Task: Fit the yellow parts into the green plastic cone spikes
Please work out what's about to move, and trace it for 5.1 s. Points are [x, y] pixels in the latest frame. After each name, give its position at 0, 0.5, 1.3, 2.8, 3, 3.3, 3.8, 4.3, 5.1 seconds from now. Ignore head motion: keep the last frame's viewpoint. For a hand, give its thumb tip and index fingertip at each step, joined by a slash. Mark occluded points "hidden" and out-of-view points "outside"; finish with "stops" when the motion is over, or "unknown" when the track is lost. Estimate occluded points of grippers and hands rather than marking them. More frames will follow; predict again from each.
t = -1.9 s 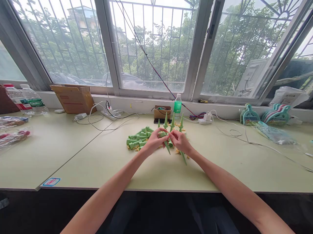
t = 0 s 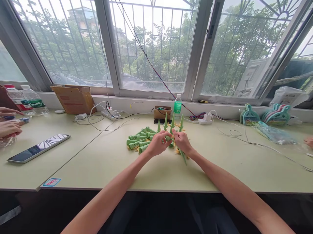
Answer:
green plastic cone spike: [166, 138] [163, 132] [165, 132] [164, 134] [165, 134] [165, 134] [166, 135] [165, 136] [165, 138]
left hand: [172, 141]/[174, 138] [171, 136]/[169, 137] stops
right hand: [172, 130]/[179, 140] [171, 132]/[172, 138] [170, 133]/[176, 140] [170, 133]/[173, 139] [170, 133]/[173, 140] [170, 133]/[174, 140] [170, 133]/[175, 141] [169, 135]/[169, 138] [168, 136]/[171, 139]

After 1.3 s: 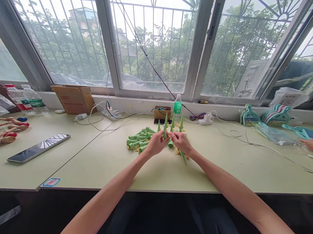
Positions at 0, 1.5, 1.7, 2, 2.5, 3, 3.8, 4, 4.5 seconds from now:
green plastic cone spike: [165, 133] [164, 134] [165, 134] [166, 135] [166, 135] [165, 136] [165, 138] [165, 138] [153, 122]
left hand: [169, 138]/[168, 138] [169, 137]/[168, 138] [168, 137]/[169, 138] [168, 137]/[170, 139] [168, 138]/[170, 140] [168, 139]/[169, 137] [168, 141]/[170, 139] [168, 140]/[169, 141] [158, 123]/[154, 126]
right hand: [170, 133]/[177, 141] [170, 133]/[173, 139] [170, 133]/[174, 140] [171, 133]/[174, 140] [170, 133]/[175, 141] [169, 135]/[170, 139] stops

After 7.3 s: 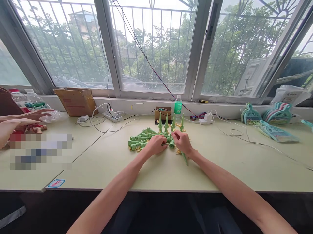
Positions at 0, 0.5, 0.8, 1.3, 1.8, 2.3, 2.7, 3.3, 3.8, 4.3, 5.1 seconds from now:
green plastic cone spike: [164, 143] [164, 138] [162, 135] [162, 136] [162, 137] [163, 136] [163, 137] [162, 138] [162, 139] [162, 140] [163, 141]
small yellow plastic part: hidden hidden [164, 145] [163, 147] [163, 148] [164, 148] [164, 149] [165, 147] [164, 140] stops
left hand: [166, 145]/[163, 147] [166, 137]/[163, 140] [164, 133]/[161, 136] [165, 134]/[162, 136] [165, 135]/[163, 138] [165, 135]/[162, 137] [166, 136]/[162, 139] [166, 135]/[161, 140] [165, 133]/[159, 138] [164, 132]/[161, 137] [166, 132]/[163, 138]
right hand: [173, 133]/[174, 139] [169, 137]/[170, 140] [166, 144]/[164, 145] [165, 149]/[161, 149] [165, 149]/[161, 151] [166, 149]/[164, 151] [166, 150]/[165, 151] [167, 148]/[164, 149] [167, 144]/[164, 146] [166, 143]/[162, 143] [168, 141]/[164, 141]

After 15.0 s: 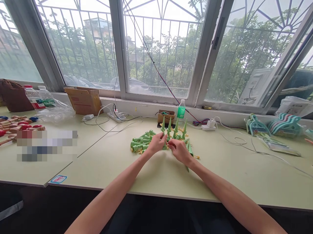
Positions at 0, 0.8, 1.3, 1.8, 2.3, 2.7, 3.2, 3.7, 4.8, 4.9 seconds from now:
left hand: [168, 135]/[164, 141] [169, 135]/[168, 141] [169, 135]/[168, 141] [170, 135]/[168, 141] [167, 133]/[166, 139] [169, 133]/[169, 141] [165, 130]/[166, 136] [171, 134]/[169, 137] [173, 141]/[172, 136] [174, 141]/[172, 135]
right hand: [170, 145]/[168, 148] [172, 142]/[172, 149] [171, 142]/[171, 147] [171, 141]/[172, 146] [170, 141]/[171, 144] [171, 141]/[174, 147] [174, 138]/[176, 145] stops

